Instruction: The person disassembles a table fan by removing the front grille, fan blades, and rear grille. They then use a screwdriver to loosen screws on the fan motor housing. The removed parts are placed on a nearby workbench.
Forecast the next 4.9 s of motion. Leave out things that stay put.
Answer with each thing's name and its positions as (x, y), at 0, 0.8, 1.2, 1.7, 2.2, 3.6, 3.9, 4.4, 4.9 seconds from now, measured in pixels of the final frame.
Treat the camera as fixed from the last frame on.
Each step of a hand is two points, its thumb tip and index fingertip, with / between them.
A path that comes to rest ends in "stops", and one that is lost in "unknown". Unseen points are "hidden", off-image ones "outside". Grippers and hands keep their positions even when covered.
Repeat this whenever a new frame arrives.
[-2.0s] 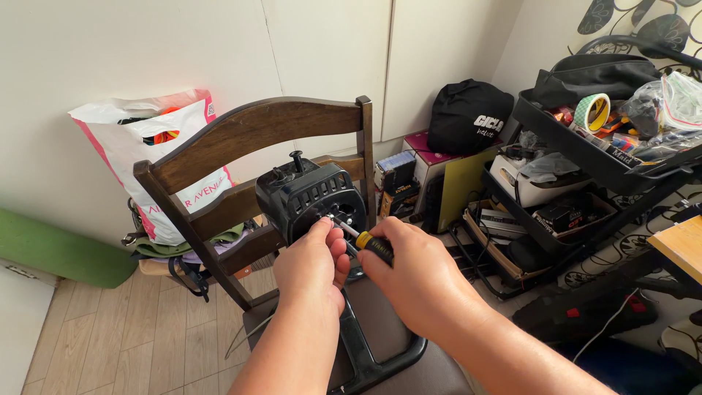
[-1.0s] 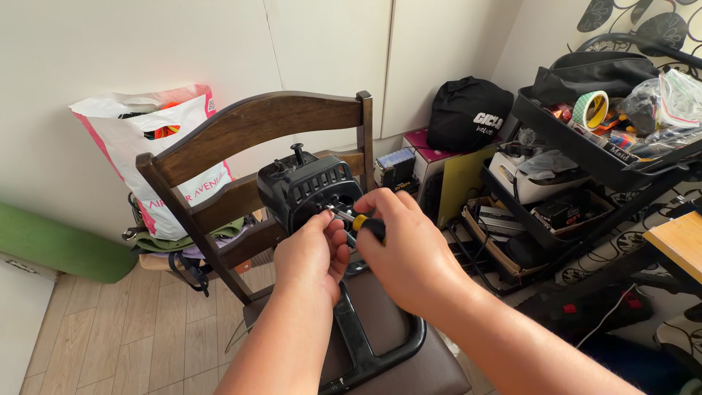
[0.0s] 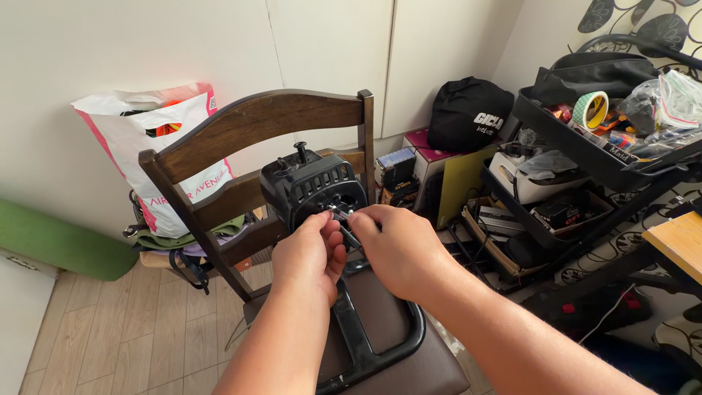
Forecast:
stubby yellow and black screwdriver: (353, 221) (361, 233) (361, 229) (365, 226) (375, 236) outside outside outside outside
small silver screw: (331, 207) (335, 211) (332, 209) (331, 210) (338, 211) hidden hidden hidden outside
left hand: (326, 213)/(332, 222) (330, 214)/(339, 224) (330, 213)/(337, 225) (332, 214)/(339, 226) (336, 208)/(340, 225) outside outside outside outside/(698, 250)
right hand: (355, 221)/(359, 223) (363, 255)/(345, 215) (352, 246)/(352, 203) (380, 242)/(350, 208) (373, 257)/(360, 216) outside outside outside outside

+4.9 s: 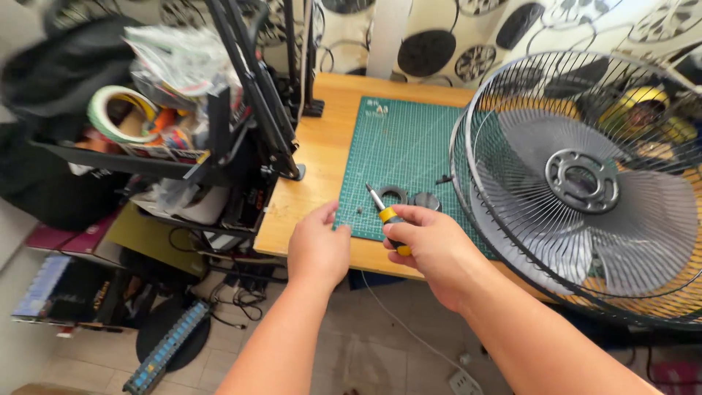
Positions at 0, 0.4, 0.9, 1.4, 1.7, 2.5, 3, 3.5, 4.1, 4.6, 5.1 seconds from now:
stubby yellow and black screwdriver: (389, 217) (307, 377) hidden outside outside outside outside outside outside outside outside
left hand: (348, 225)/(336, 202) (215, 381)/(248, 371) unknown
right hand: (386, 226)/(380, 214) (315, 357)/(295, 357) unknown

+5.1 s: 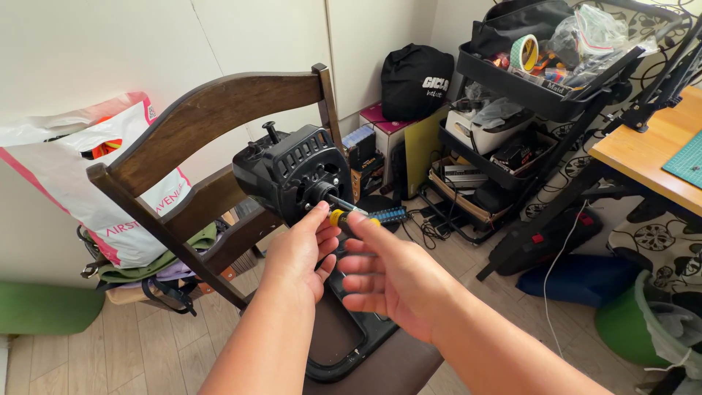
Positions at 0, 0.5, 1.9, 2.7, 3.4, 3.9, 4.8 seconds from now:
left hand: (323, 203)/(332, 221) (305, 206)/(317, 219) (311, 219)/(274, 218) (313, 220)/(277, 220) stops
right hand: (359, 217)/(348, 248) (337, 244)/(343, 221) (347, 218)/(344, 234) (344, 218)/(336, 232) (342, 240)/(361, 213) (330, 240)/(356, 211) (334, 241)/(368, 192)

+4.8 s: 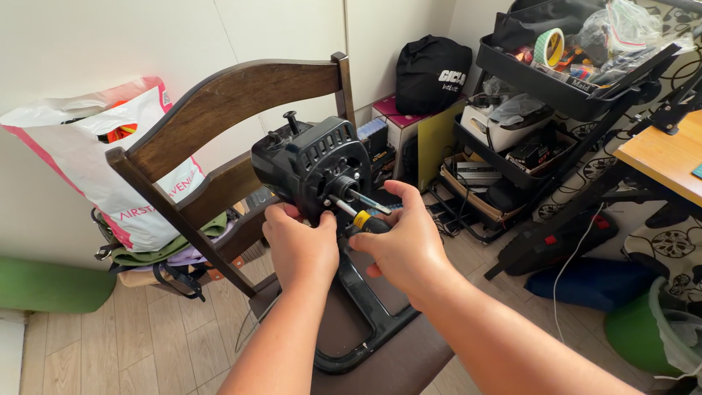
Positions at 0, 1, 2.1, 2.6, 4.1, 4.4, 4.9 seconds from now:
stubby yellow and black screwdriver: (365, 222) (364, 219) (425, 218) (652, 192) outside outside (581, 213)
small silver screw: (327, 202) (332, 196) hidden (602, 172) hidden hidden hidden
left hand: (329, 214)/(294, 214) (327, 194)/(334, 201) (333, 201)/(342, 205) (617, 177)/(597, 185) (687, 169)/(672, 157) (689, 137)/(666, 149) (508, 216)/(500, 207)
right hand: (352, 237)/(388, 188) (368, 207)/(364, 207) (428, 208)/(408, 206) (660, 188)/(632, 186) outside outside (595, 212)/(565, 218)

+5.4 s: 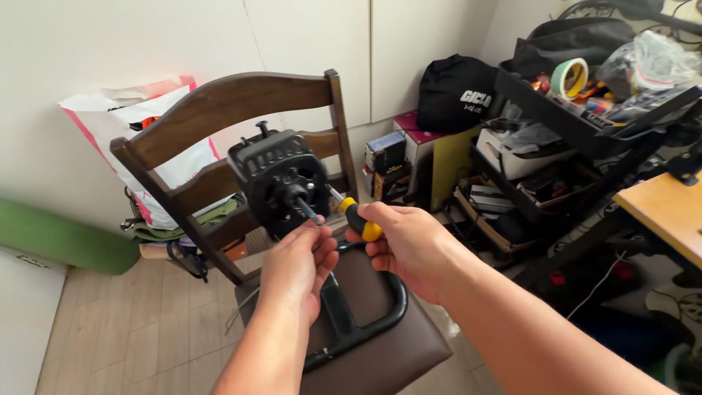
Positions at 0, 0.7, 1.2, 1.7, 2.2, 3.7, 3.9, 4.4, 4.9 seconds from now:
stubby yellow and black screwdriver: (354, 214) (339, 206) (347, 206) (345, 206) (340, 205) (345, 205) (347, 205) (341, 203) (344, 211)
small silver screw: (310, 185) (310, 185) (305, 182) (306, 183) (311, 187) (301, 180) stops
left hand: (314, 225)/(323, 220) (311, 200)/(321, 205) (319, 198)/(324, 209) (323, 202)/(336, 214) (324, 205)/(334, 216) (335, 209)/(346, 215) (332, 208)/(342, 213) (340, 194)/(343, 200) (339, 196)/(343, 205)
right hand: (365, 205)/(352, 220) (350, 202)/(339, 216) (362, 194)/(349, 208) (352, 196)/(335, 210) (350, 202)/(352, 223) (358, 188)/(358, 196) (364, 192)/(354, 215) (341, 203)/(352, 187) (328, 226)/(347, 201)

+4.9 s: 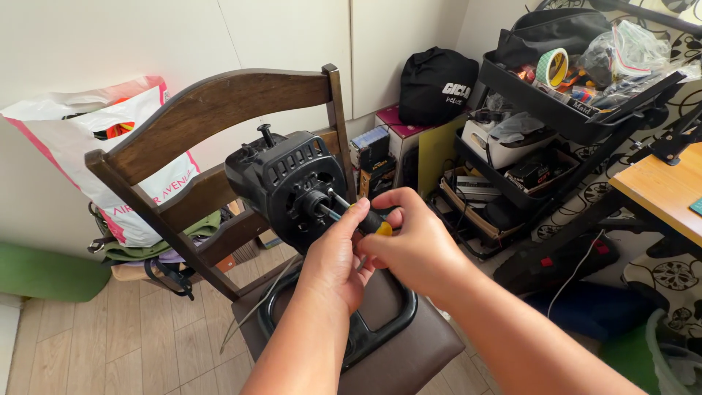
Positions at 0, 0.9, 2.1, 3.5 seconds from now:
small silver screw: (330, 192) (330, 191) (329, 189) (348, 201)
left hand: (361, 203)/(363, 212) (358, 207)/(360, 213) (363, 201)/(365, 213) (347, 196)/(351, 202)
right hand: (358, 238)/(371, 209) (370, 213)/(381, 206) (365, 222)/(394, 182) (372, 227)/(375, 214)

